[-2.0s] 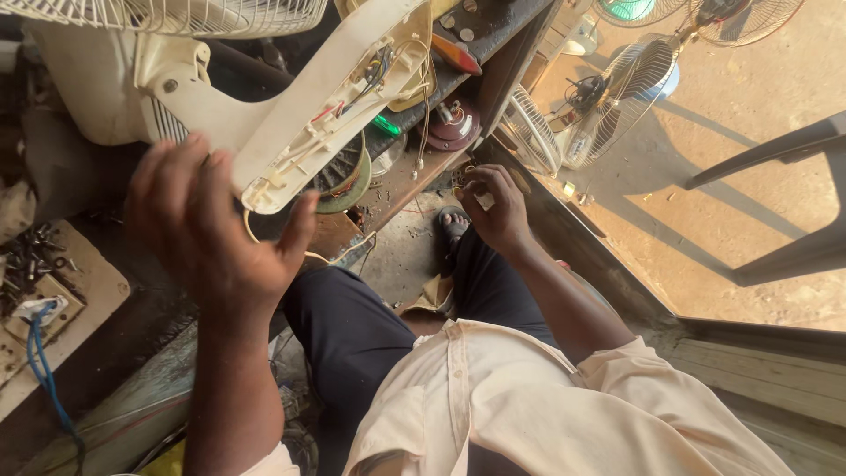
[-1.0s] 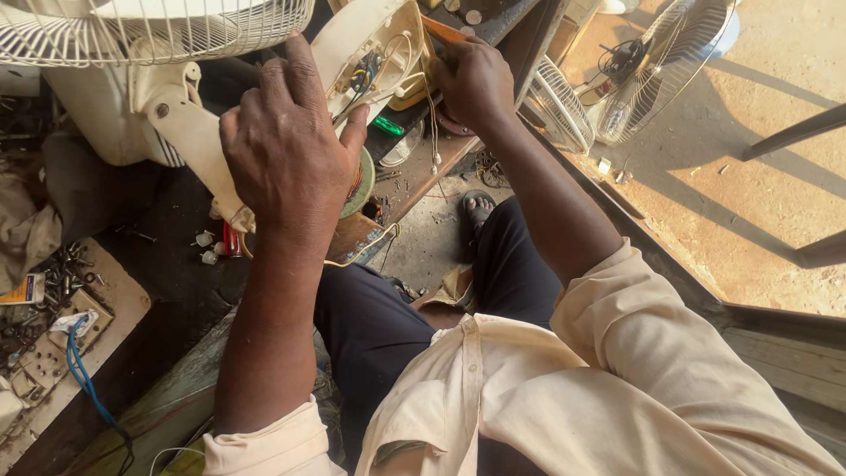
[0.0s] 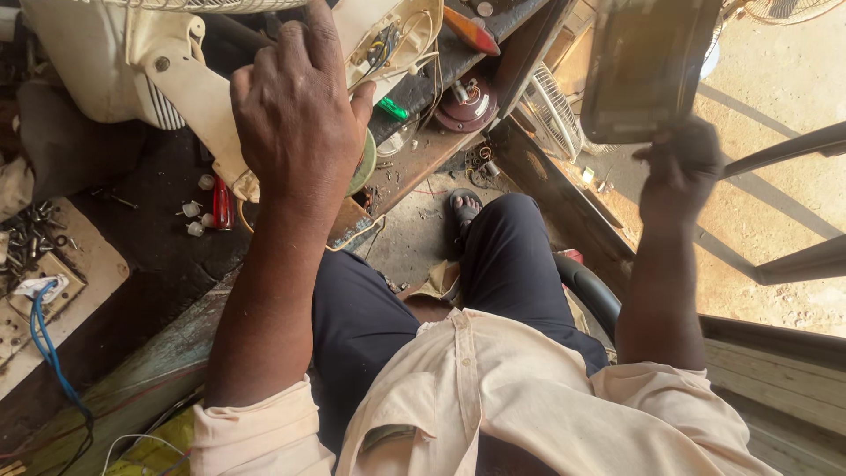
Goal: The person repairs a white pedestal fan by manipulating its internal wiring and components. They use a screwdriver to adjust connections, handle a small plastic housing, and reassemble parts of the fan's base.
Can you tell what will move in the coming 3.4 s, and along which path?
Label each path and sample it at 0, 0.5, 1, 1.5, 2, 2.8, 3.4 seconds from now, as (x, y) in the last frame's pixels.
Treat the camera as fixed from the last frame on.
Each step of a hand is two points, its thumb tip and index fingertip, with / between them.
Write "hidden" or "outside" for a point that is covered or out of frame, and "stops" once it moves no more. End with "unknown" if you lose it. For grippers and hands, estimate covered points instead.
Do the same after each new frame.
brass-coloured metal base plate: (644, 63) (455, 156) (367, 162) (332, 112) (327, 110) (337, 111) (348, 99)
white fan under repair: (205, 95) (204, 111) (204, 111) (204, 111) (200, 110) (207, 116) (205, 101)
left hand: (372, 85)/outside (381, 194)/(319, 105) (309, 258)/(298, 242) (256, 214)/(247, 203) (241, 199)/(232, 191) (245, 200)/(218, 184) (281, 159)/(253, 131)
right hand: (656, 132)/(665, 124) (544, 103)/(546, 102) (455, 91)/(451, 86) (424, 40)/(422, 24) (406, 46)/(430, 3) (409, 55)/(406, 17) (417, 56)/(409, 23)

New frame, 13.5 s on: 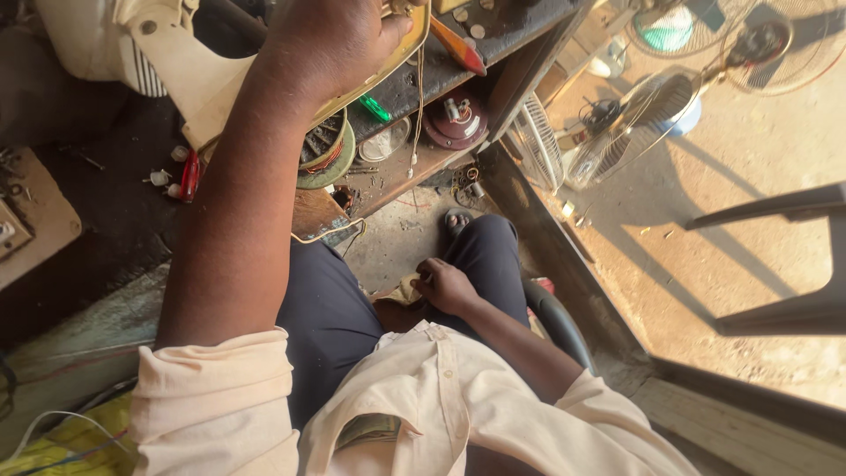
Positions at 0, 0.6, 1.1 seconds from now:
brass-coloured metal base plate: hidden (348, 79) (380, 43)
right hand: (414, 285)/(420, 273) (428, 297)/(435, 285) (397, 187)/(406, 165)

